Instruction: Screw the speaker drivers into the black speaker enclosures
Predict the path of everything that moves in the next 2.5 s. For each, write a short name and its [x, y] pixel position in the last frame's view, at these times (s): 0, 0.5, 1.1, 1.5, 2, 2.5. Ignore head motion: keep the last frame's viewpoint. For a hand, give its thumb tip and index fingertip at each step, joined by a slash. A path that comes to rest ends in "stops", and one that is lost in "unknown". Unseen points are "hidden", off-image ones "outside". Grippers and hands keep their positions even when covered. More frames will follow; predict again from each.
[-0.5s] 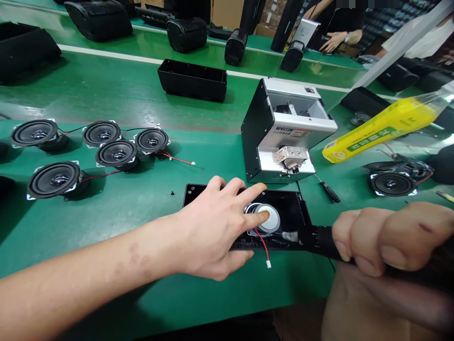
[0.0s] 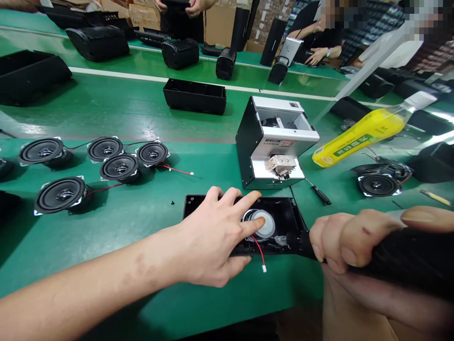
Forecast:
black electric screwdriver: [390, 254] hidden hidden outside outside [452, 103]
black speaker enclosure with two drivers: [243, 225] [247, 219] [247, 221] [247, 220] [258, 246] [252, 244]
left hand: [249, 257]/[262, 223] [257, 253]/[262, 217] [244, 259]/[258, 216] [241, 260]/[255, 221] [247, 268]/[268, 232] [173, 203]/[183, 201]

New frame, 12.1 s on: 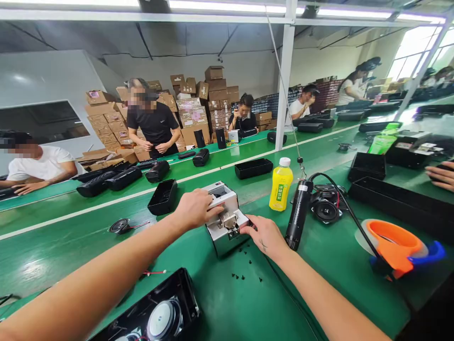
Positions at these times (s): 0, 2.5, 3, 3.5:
white and black screw feeder machine: [226, 220] hidden [211, 213] hidden
right hand: [240, 228]/[243, 225] [218, 274]/[211, 267] [219, 256]/[213, 243] [241, 324]/[219, 311]

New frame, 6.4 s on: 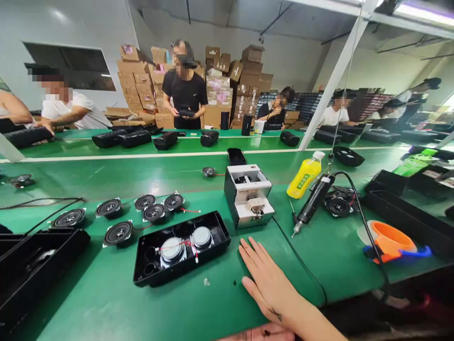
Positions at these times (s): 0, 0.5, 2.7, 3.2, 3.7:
bunch of small black screws: [266, 332] hidden outside hidden hidden
left hand: [261, 300]/[275, 305] [253, 290]/[268, 296] [249, 297]/[259, 300] unknown
right hand: [248, 277]/[241, 248] [260, 330]/[238, 309] [251, 340]/[231, 325] [252, 243]/[250, 237] [244, 229]/[250, 235]

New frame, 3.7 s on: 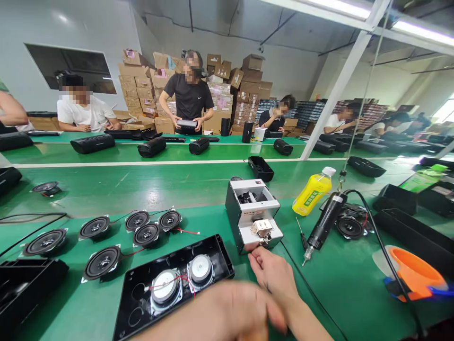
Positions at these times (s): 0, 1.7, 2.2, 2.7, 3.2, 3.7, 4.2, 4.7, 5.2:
black electric screwdriver: [323, 224] hidden hidden [314, 214] [293, 208] [304, 227] [305, 216] [281, 220] [302, 214]
black speaker enclosure with two drivers: [176, 284] [176, 284] [176, 284] [203, 292] [206, 282] [209, 286] stops
white and black screw feeder machine: [253, 214] [268, 214] [259, 215] stops
left hand: [274, 291]/[279, 307] [265, 220]/[262, 187] [204, 273]/[210, 222] [173, 313]/[193, 281] [226, 306]/[226, 317] [194, 279]/[219, 284] [208, 340]/[224, 280] [197, 319]/[223, 282] [197, 316]/[224, 279]

